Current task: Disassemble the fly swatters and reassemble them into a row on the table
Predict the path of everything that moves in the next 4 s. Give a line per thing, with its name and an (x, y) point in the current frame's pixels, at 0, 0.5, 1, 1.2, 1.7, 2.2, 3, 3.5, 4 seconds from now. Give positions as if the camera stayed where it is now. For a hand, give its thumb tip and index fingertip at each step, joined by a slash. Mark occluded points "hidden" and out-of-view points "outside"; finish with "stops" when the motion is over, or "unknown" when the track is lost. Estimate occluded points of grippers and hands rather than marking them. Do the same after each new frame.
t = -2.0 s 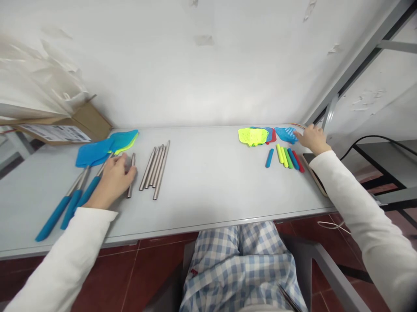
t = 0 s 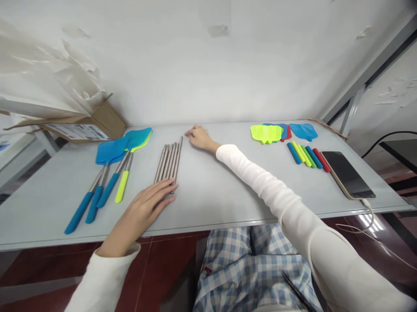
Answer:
long steel telescopic rod: (177, 161) (180, 160) (182, 159) (183, 159) (183, 158) (212, 162) (219, 172) (211, 169) (211, 173)
left hand: (173, 202)/(177, 188) (173, 197)/(179, 190) (176, 195)/(180, 191) (176, 195)/(181, 192) (180, 189)/(176, 173) (191, 188)/(197, 183) (194, 189)/(196, 194) (194, 190)/(187, 206) (194, 198)/(188, 212)
right hand: (191, 136)/(185, 136) (191, 136)/(183, 137) (192, 139)/(187, 136) (193, 139)/(187, 137) (190, 127)/(190, 126) (220, 122)/(220, 135) (223, 141)/(235, 154) (228, 148)/(239, 155) (223, 149)/(244, 152)

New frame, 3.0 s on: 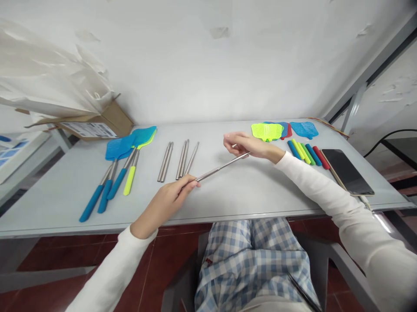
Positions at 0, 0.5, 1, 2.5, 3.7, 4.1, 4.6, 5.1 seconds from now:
long steel telescopic rod: (220, 168) (212, 166) (212, 170) (232, 167) (233, 171) (232, 175) (204, 159) (196, 152)
left hand: (196, 183)/(197, 188) (195, 183)/(189, 199) (196, 191)/(190, 204) (230, 178)/(231, 177) (228, 182)/(229, 184) (230, 182)/(230, 185) (202, 174)/(207, 159) (196, 166)/(195, 154)
right hand: (223, 138)/(234, 150) (228, 145)/(238, 152) (223, 146)/(243, 149) (257, 96)/(252, 127) (248, 111)/(249, 138) (245, 118)/(247, 145) (238, 145)/(238, 152) (236, 153)/(235, 160)

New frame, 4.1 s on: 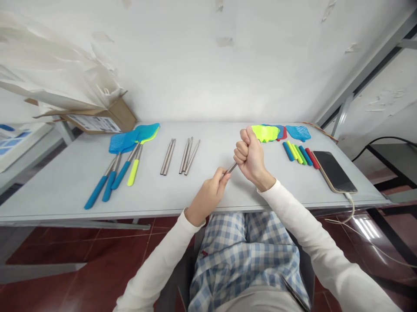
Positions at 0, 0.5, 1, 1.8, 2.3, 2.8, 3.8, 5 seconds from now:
long steel telescopic rod: (231, 168) (205, 156) (197, 148) (183, 150) (196, 146) stops
bunch of steel rods: (187, 156) (187, 156) (187, 152) (172, 151) (171, 148) (190, 151) stops
blue swatter head: (147, 132) (147, 132) (147, 132) (147, 132) (147, 132) (144, 133) (243, 126) (247, 122)
steel telescopic rod: (133, 153) (133, 153) (133, 153) (133, 153) (133, 153) (135, 150) (242, 156) (239, 150)
blue handle grip: (121, 175) (121, 175) (121, 175) (121, 175) (121, 175) (160, 179) (242, 189) (231, 176)
left hand: (229, 175)/(229, 179) (202, 169)/(208, 155) (197, 161)/(196, 151) (183, 157)/(167, 144) (180, 151)/(168, 147) (135, 156)/(135, 156) (246, 162)/(244, 154) (244, 138)/(243, 144)
right hand: (245, 117)/(246, 141) (237, 143)/(237, 150) (235, 151)/(233, 158) (236, 150)/(234, 157) (234, 151)/(233, 158) (234, 151)/(233, 158) (251, 127)/(239, 137) unknown

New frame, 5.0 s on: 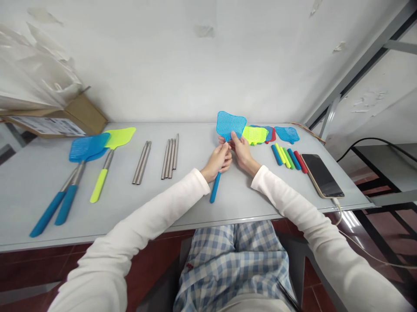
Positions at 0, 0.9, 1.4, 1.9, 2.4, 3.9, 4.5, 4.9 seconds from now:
blue swatter head: (231, 126) (245, 122) (289, 113) (290, 130) (289, 135) stops
steel telescopic rod: (224, 157) (231, 157) (222, 151) (214, 131) (225, 150) (255, 132) (230, 154) (185, 149)
blue handle grip: (215, 187) (217, 195) (220, 196) (219, 176) (222, 183) (239, 152) (188, 198) (155, 204)
left hand: (230, 142)/(229, 149) (241, 147)/(235, 157) (226, 129)/(220, 150) (210, 103)/(215, 127) (229, 126)/(231, 136) (242, 153)/(237, 161) (194, 189)/(197, 192) (168, 199)/(164, 190)

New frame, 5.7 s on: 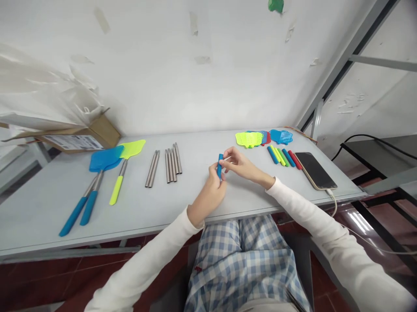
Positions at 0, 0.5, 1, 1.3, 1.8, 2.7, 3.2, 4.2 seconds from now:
bunch of steel rods: (170, 166) (170, 155) (155, 167) (147, 175) (143, 167) stops
steel telescopic rod: (179, 158) (177, 151) (168, 155) (183, 158) stops
blue handle grip: (220, 166) (266, 156) (266, 152) hidden hidden (269, 156) stops
neon green swatter head: (132, 148) (132, 148) (132, 148) (132, 148) (133, 143) (242, 133) (239, 134) (256, 130)
steel telescopic rod: (124, 167) (124, 167) (124, 167) (124, 167) (124, 161) (231, 154) (227, 156) (211, 155)
neon green handle grip: (116, 190) (116, 190) (116, 190) hidden hidden (220, 178) (214, 179) (211, 189)
left hand: (224, 180)/(223, 164) (191, 159)/(189, 150) (171, 164)/(177, 157) (156, 160)/(158, 151) (138, 160)/(133, 162) (238, 144)/(238, 150) (238, 145)/(232, 152) (214, 136)/(208, 154)
right hand: (220, 161)/(224, 158) (265, 150)/(264, 144) (264, 150)/(261, 148) (259, 153)/(256, 152) (259, 154)/(256, 154) (249, 128)/(231, 133) (243, 128)/(236, 133) (250, 129)/(262, 122)

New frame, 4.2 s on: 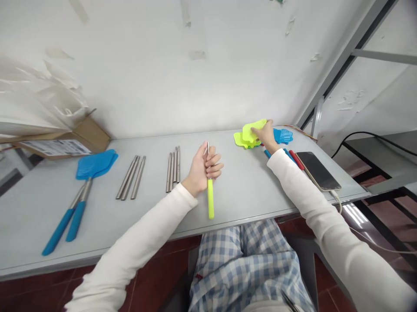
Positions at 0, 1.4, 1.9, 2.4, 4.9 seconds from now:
bunch of steel rods: (131, 178) (131, 178) (131, 178) (121, 177) (127, 181)
steel telescopic rod: (208, 159) (214, 132) (181, 157) (161, 172) (161, 172)
neon green handle grip: (210, 198) (228, 155) (284, 149) (285, 157) (279, 155)
blue swatter head: (93, 166) (93, 166) (93, 166) (93, 166) (226, 133)
steel rod with blue grip: (81, 205) (81, 205) (81, 205) (81, 205) (227, 176)
left hand: (211, 139)/(205, 159) (211, 113)/(205, 126) unknown
right hand: (249, 129)/(260, 121) (227, 161)/(232, 175) (281, 153)/(286, 143) (286, 149)/(287, 147) (226, 139)/(232, 142)

